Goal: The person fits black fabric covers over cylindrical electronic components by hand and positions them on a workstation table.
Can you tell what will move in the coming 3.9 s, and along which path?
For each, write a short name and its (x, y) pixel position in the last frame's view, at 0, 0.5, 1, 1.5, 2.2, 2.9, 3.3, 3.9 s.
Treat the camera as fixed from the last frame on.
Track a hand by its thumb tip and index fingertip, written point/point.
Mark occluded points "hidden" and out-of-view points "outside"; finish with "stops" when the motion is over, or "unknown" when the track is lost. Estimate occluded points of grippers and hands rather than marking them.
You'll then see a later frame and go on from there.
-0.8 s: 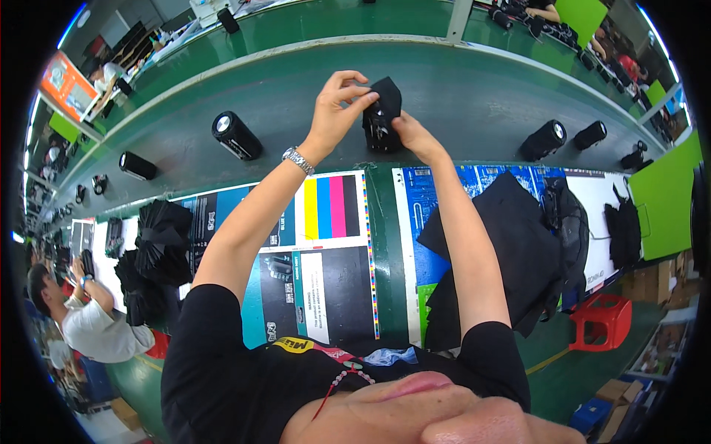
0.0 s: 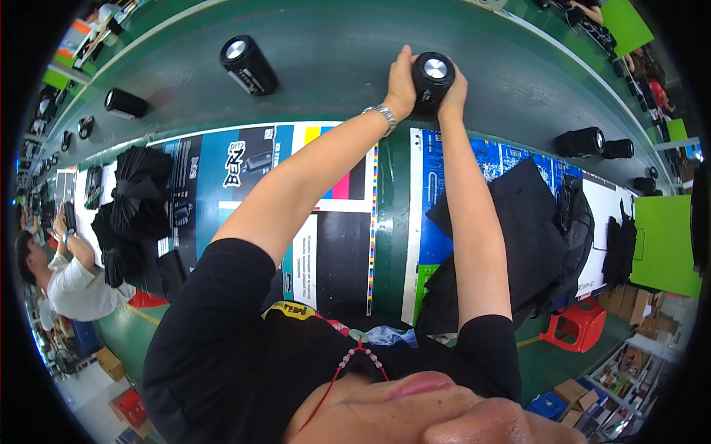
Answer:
black cylindrical speaker: (432, 81) (351, 166) stops
tied bundle of black fabric covers: (141, 194) (141, 194) (141, 194) (141, 194) (154, 195) (172, 207) (169, 219) (162, 219)
black fabric cover: hidden hidden hidden hidden hidden (200, 220) (248, 189) (280, 222)
black fabric cover: (170, 273) (170, 273) (171, 273) (172, 272) hidden hidden hidden (182, 230)
left hand: (398, 44)/(428, 60) (266, 111)/(253, 88) (164, 203)/(141, 185) (176, 273)/(153, 272) (169, 205)/(152, 186) (177, 244)/(160, 231) (167, 247)/(152, 245) (178, 219)/(170, 193)
right hand: (448, 61)/(437, 56) (515, 97)/(498, 95) (337, 117)/(333, 116) (169, 195)/(153, 154) (188, 200)/(181, 181) (213, 212)/(225, 198) (285, 169)/(280, 162) (296, 186)/(297, 155)

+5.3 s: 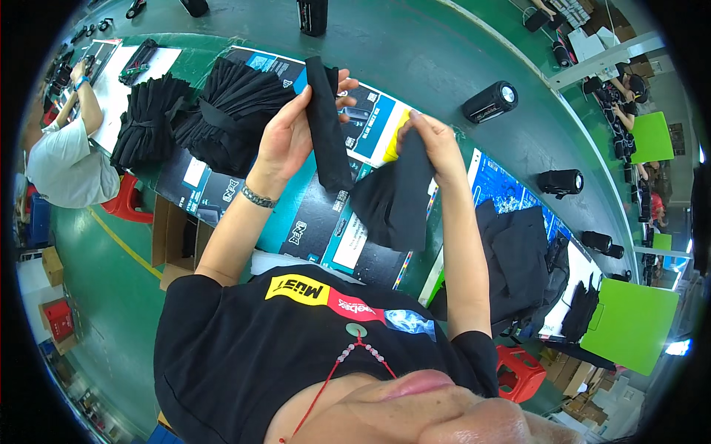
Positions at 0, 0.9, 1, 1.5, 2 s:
black fabric cover: (398, 194) (470, 187) (443, 195) (411, 209) (411, 209)
black fabric cover: (325, 124) (389, 167) (406, 175) (474, 187) (493, 189)
left hand: (307, 84)/(343, 75) (383, 131)/(407, 115) (407, 145)/(430, 136) (482, 176)/(510, 170) (505, 153)/(508, 161)
right hand: (417, 117)/(414, 128) (480, 168)/(463, 157) (458, 174)/(448, 164) (494, 175)/(476, 149) (526, 189)/(523, 174)

